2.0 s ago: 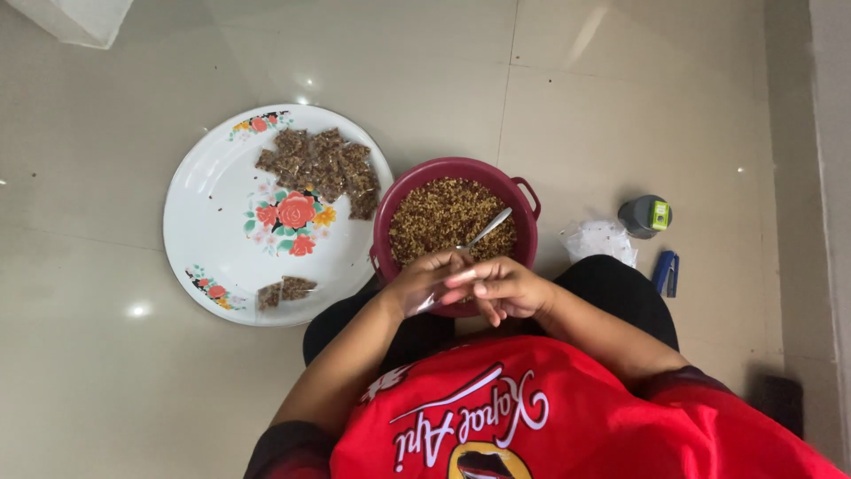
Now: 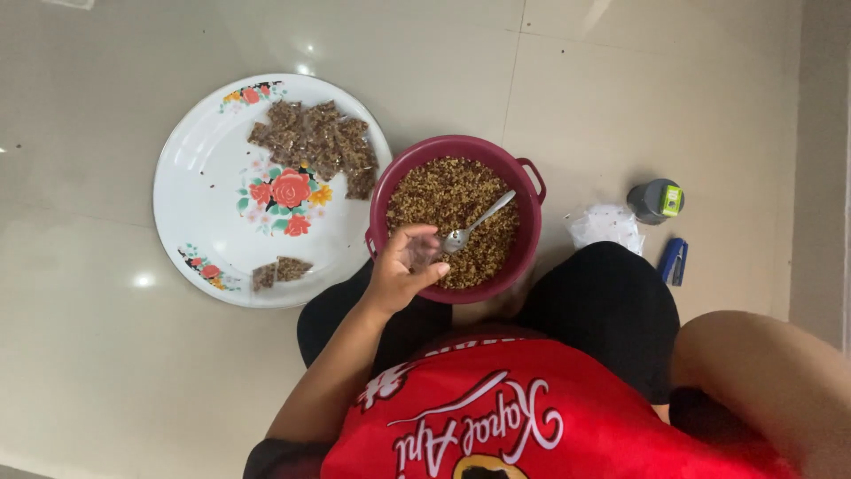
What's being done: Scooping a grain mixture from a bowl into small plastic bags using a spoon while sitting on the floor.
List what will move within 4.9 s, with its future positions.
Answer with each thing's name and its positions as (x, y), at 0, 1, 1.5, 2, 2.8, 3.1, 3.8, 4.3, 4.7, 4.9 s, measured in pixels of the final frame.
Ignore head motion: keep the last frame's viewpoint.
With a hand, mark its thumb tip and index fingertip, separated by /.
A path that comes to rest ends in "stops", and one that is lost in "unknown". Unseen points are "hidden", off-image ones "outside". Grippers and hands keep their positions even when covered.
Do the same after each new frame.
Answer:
metal spoon: (479, 222) (486, 222) (475, 197) (477, 223) (527, 200) (527, 205) (514, 213) (521, 187) (492, 207) (482, 219)
small clear plastic bag: (423, 250) (431, 244) (409, 237) (418, 242) (437, 243) (440, 245) (449, 244) (438, 236) (421, 237) (425, 231)
left hand: (447, 268)/(433, 230) (453, 259)/(438, 225) (436, 249)/(418, 214) (442, 260)/(425, 222) (461, 263)/(448, 219) (460, 265)/(448, 219) (467, 272)/(452, 219) (443, 255)/(438, 228) (428, 248)/(428, 225) (436, 259)/(429, 219)
right hand: (799, 292)/(805, 274) (513, 222)/(516, 223) (497, 180)/(499, 183) (500, 204)/(500, 205) (571, 176)/(569, 165) (564, 186)/(563, 172) (543, 202)/(543, 185) (564, 183)/(559, 178) (523, 195)/(519, 198) (511, 206)/(506, 208)

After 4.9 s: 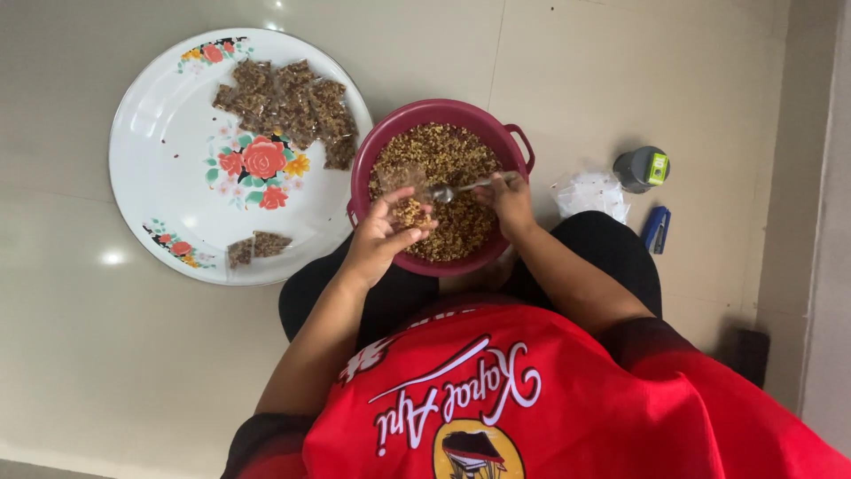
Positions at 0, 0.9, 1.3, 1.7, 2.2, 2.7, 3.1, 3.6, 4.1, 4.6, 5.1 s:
metal spoon: (467, 188) (520, 146) (513, 156) (510, 158) (520, 154) (484, 201) (472, 213) (477, 192) (511, 163) (492, 184) (493, 208)
small clear plastic bag: (407, 202) (430, 220) (434, 216) (436, 213) (434, 213) (421, 205) (420, 207) (419, 209) (426, 216) (426, 216) (411, 224)
left hand: (419, 231)/(411, 189) (438, 244)/(438, 208) (440, 243)/(440, 208) (442, 241)/(440, 207) (442, 237)/(438, 211) (429, 218)/(427, 202) (429, 224)/(422, 199) (427, 231)/(420, 205) (440, 238)/(431, 212) (436, 236)/(429, 210) (424, 233)/(417, 212)
right hand: (496, 174)/(491, 176) (573, 125)/(569, 123) (570, 138)/(567, 134) (574, 146)/(568, 140) (592, 155)/(583, 147) (502, 180)/(500, 180) (485, 189)/(481, 194) (512, 169)/(508, 170) (567, 145)/(557, 143) (551, 182)/(543, 176) (522, 209)/(521, 203)

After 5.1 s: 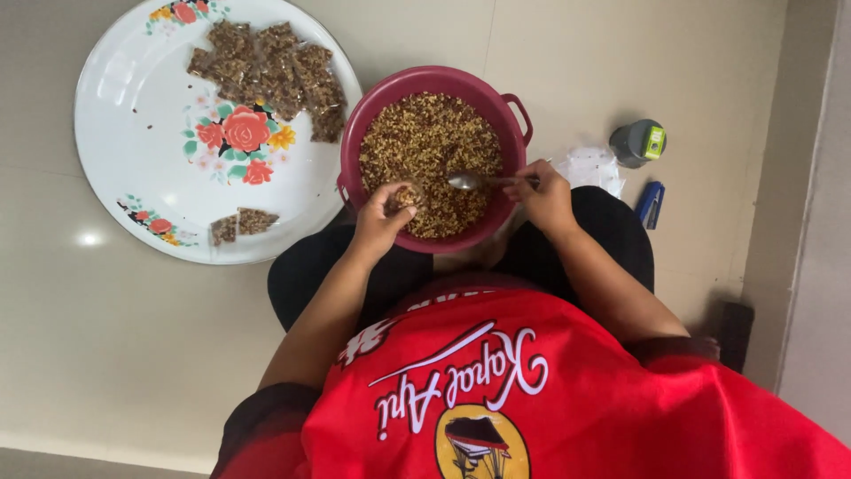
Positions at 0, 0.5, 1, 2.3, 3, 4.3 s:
metal spoon: (489, 181) (450, 177) stops
small clear plastic bag: (404, 198) (427, 211) (438, 212) (441, 211) (441, 220) (435, 219)
left hand: (418, 208)/(410, 186) (435, 220)/(429, 199) (441, 216)/(436, 205) (436, 197)/(442, 189) (442, 210)/(442, 208) (436, 204)/(434, 199)
right hand: (519, 183)/(518, 177) (435, 217)/(439, 199) (439, 219)/(443, 211) (448, 204)/(445, 203) (445, 214)/(445, 208) (440, 228)/(444, 232)

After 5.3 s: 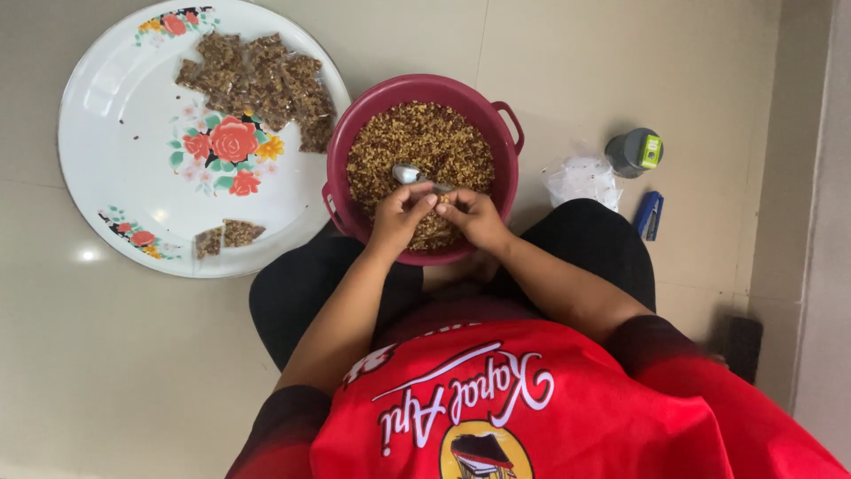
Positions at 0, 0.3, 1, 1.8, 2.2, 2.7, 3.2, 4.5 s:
left hand: (436, 196)/(432, 188) (421, 201)/(420, 196) (425, 215)/(422, 205) (421, 218)/(415, 225) (423, 214)/(420, 211) (421, 205)/(421, 204) (424, 207)/(423, 207) (439, 227)/(433, 208)
right hand: (437, 206)/(440, 204) (429, 203)/(432, 197) (425, 219)/(430, 216) (430, 212)/(431, 218) (430, 211)/(427, 203) (425, 221)/(427, 213) (420, 228)/(421, 219) (433, 218)/(440, 209)

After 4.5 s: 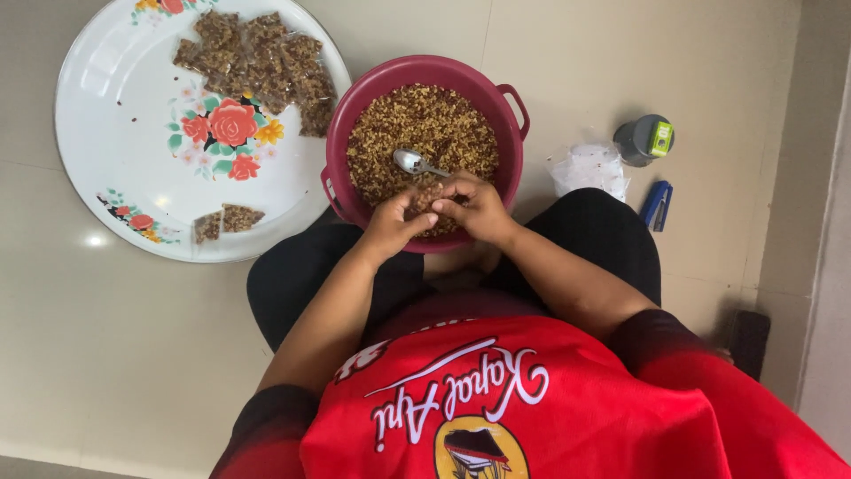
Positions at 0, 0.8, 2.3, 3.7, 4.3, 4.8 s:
small clear plastic bag: (427, 204) (436, 204) (427, 206) (437, 206) (440, 233) (258, 214)
left hand: (440, 216)/(435, 196) (444, 225)/(439, 212) (416, 204)/(425, 203) (456, 217)/(447, 206) (433, 221)/(434, 215) (234, 216)/(234, 201)
right hand: (434, 207)/(442, 198) (443, 186)/(435, 185) (448, 208)/(434, 168) (439, 200)/(438, 198) (442, 230)/(444, 219) (423, 249)/(417, 234)

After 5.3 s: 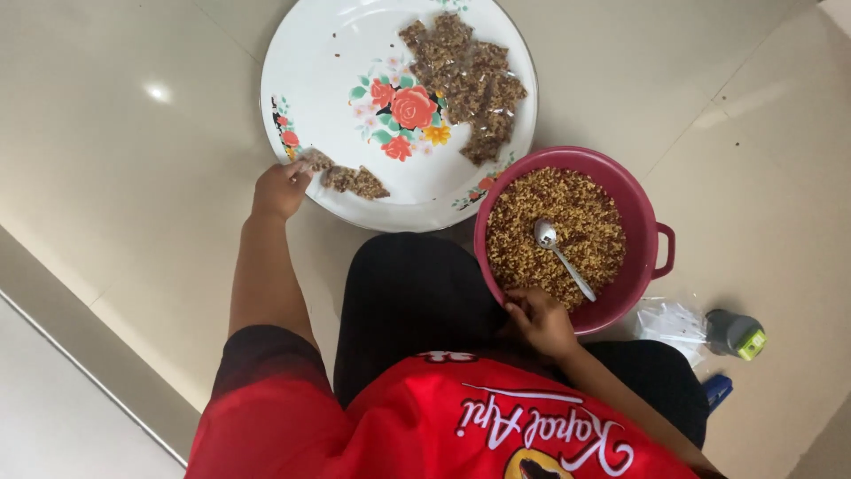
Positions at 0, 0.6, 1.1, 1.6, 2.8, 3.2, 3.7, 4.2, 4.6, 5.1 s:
small clear plastic bag: hidden hidden hidden hidden hidden hidden (668, 314) (678, 315) (630, 329) (557, 279)
left hand: (307, 173)/(302, 165) (395, 214)/(399, 201) (365, 234)/(378, 206) (361, 243)/(377, 208) (386, 221)/(380, 210) (520, 281)/(530, 270) (522, 297)/(530, 288) (520, 293)/(526, 286) (566, 313)/(573, 265) (564, 278)/(556, 266)
right hand: (507, 305)/(507, 292) (506, 301)/(506, 290) (504, 299)/(506, 289) (506, 300)/(509, 292) (759, 426)/(785, 403) outside (659, 331)/(689, 321) (691, 330)/(693, 328) (651, 321)/(638, 308) (561, 285)/(557, 285)

